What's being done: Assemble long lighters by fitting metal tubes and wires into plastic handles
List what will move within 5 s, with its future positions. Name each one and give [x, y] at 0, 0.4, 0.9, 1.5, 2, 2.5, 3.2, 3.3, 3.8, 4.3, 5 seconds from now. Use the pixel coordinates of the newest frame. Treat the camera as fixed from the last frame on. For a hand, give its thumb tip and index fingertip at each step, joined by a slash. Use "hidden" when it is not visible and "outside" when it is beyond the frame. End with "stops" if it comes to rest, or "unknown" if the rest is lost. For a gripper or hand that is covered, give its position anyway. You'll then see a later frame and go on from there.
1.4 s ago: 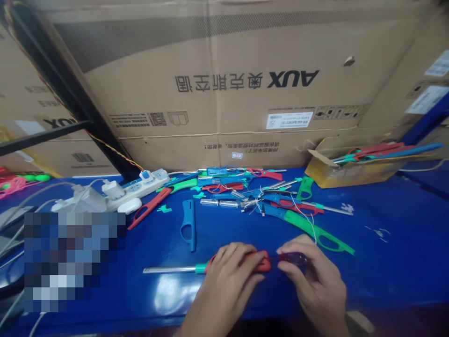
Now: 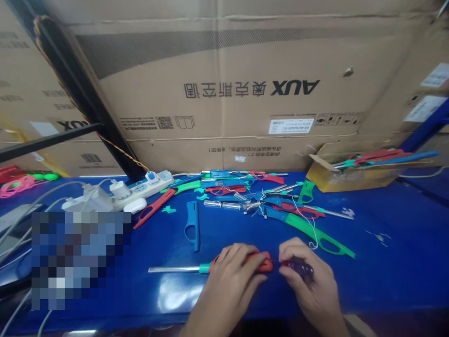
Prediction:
purple-handled screwdriver: [295, 266] [295, 266] [295, 266] [295, 266] [296, 267] [292, 265] [313, 300] [324, 301] [314, 287] [301, 246] [296, 247]
right hand: [279, 261]/[281, 264] [279, 261]/[281, 265] [280, 261]/[281, 265] [280, 263]/[281, 264] [279, 263]/[280, 264] [275, 262]/[274, 265] [277, 250]/[279, 270] [285, 247]/[288, 261] [298, 254]/[268, 233] [287, 248]/[283, 267] [279, 243]/[276, 257]

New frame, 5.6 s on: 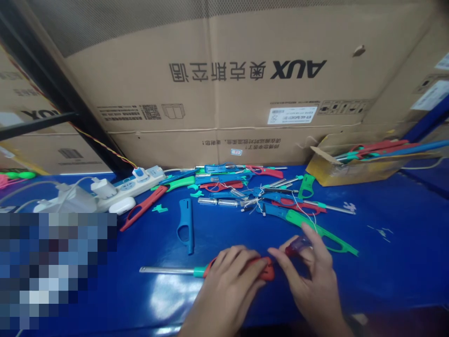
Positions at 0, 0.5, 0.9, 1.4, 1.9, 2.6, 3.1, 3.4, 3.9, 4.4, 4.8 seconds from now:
purple-handled screwdriver: [292, 248] [294, 254] [289, 255] [289, 256] [291, 255] [294, 258] [297, 255] [297, 259] [297, 259] [293, 248] [295, 248]
right hand: [276, 249]/[293, 221] [286, 254]/[295, 238] [291, 259]/[292, 242] [292, 258]/[292, 242] [309, 258]/[300, 239] [310, 258]/[299, 243] [309, 254]/[305, 242] [314, 258]/[300, 246] [306, 258]/[309, 249] [290, 255]/[301, 230] [290, 255]/[294, 231]

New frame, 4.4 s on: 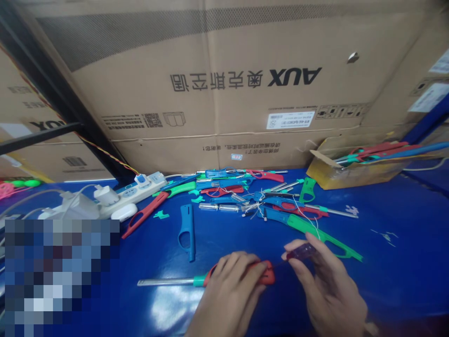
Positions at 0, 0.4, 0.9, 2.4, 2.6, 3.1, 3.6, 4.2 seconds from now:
red long lighter: [207, 280] [207, 280] [212, 278] [234, 249] [233, 249] [249, 248] [248, 246] [210, 199]
purple-handled screwdriver: [295, 254] [297, 254] [333, 255] hidden hidden hidden hidden [266, 198]
left hand: [261, 284]/[271, 267] [262, 283]/[272, 268] [264, 290]/[277, 275] [245, 300]/[251, 325] [242, 295]/[250, 324] [240, 301]/[254, 318] [242, 290]/[256, 311] [222, 196]/[230, 214]
right hand: [292, 261]/[302, 235] [291, 262]/[295, 236] [326, 259]/[321, 250] [253, 273]/[247, 259] [252, 273]/[248, 258] [260, 269]/[264, 270] [258, 268]/[262, 266] [257, 204]/[252, 194]

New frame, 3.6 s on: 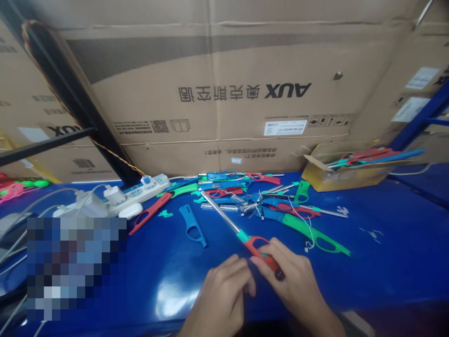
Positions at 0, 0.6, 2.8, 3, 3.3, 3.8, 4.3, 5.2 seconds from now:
red long lighter: [246, 241] [212, 196] hidden [386, 155] [379, 158] [362, 159] stops
purple-handled screwdriver: hidden [263, 198] hidden hidden hidden [274, 204] stops
blue plastic handle shell: [193, 226] [193, 226] [193, 226] [193, 226] [193, 226] [193, 226] [193, 226] [220, 232]
left hand: [240, 280]/[253, 298] [223, 195]/[230, 212] [235, 217]/[244, 225] [236, 219]/[245, 226] [235, 219]/[242, 223] [219, 207]/[223, 204] [219, 212]/[221, 204] [223, 241]/[225, 227]
right hand: [255, 260]/[259, 259] [254, 203]/[250, 194] unknown

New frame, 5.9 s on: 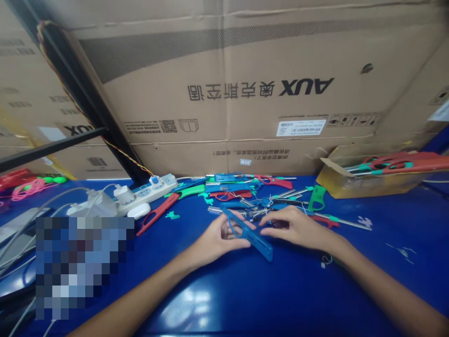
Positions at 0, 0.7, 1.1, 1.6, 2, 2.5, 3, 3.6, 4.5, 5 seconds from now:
purple-handled screwdriver: [279, 224] [292, 209] [337, 207] [330, 199] [319, 194] [312, 193] [324, 184] [308, 206] [274, 228] [275, 230]
metal tube with teal collar and white wires: [348, 223] [348, 223] [348, 223] [322, 201] [305, 187] [305, 174] [317, 159] [295, 171] [225, 232] [217, 226]
left hand: [250, 245]/[243, 220] [238, 229]/[239, 218] [236, 225]/[237, 220] [236, 224]/[237, 221] [235, 223]/[238, 219] [235, 224]/[238, 219] [235, 224]/[239, 220] [237, 228]/[244, 216] [245, 239]/[257, 226] [233, 228]/[241, 220]
right hand: [261, 233]/[258, 230] [279, 212]/[275, 212] [323, 215]/[326, 217] [314, 204]/[319, 208] [303, 193]/[300, 190] [297, 190]/[291, 181] [309, 179]/[303, 174] [292, 198]/[285, 196] [258, 234]/[245, 228] [263, 235]/[257, 233]

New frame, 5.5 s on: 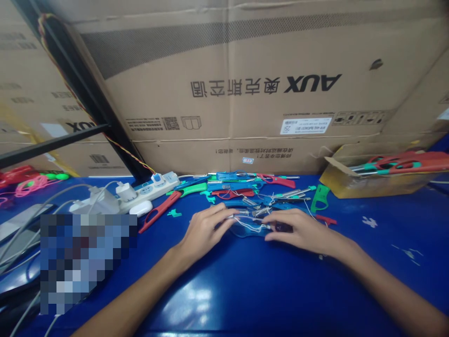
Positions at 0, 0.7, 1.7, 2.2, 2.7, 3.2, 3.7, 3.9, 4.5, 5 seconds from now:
left hand: [234, 220]/[240, 213] [230, 213]/[231, 212] [235, 221]/[238, 219] [232, 217]/[235, 213] [235, 220]/[235, 220] [232, 214]/[235, 221] [238, 222]/[237, 223] stops
right hand: [266, 240]/[260, 226] [267, 244]/[271, 240] [269, 226]/[268, 226] [267, 224]/[263, 218] [268, 220]/[261, 218] [269, 221]/[262, 218] [266, 233]/[263, 233] [266, 234]/[265, 235] stops

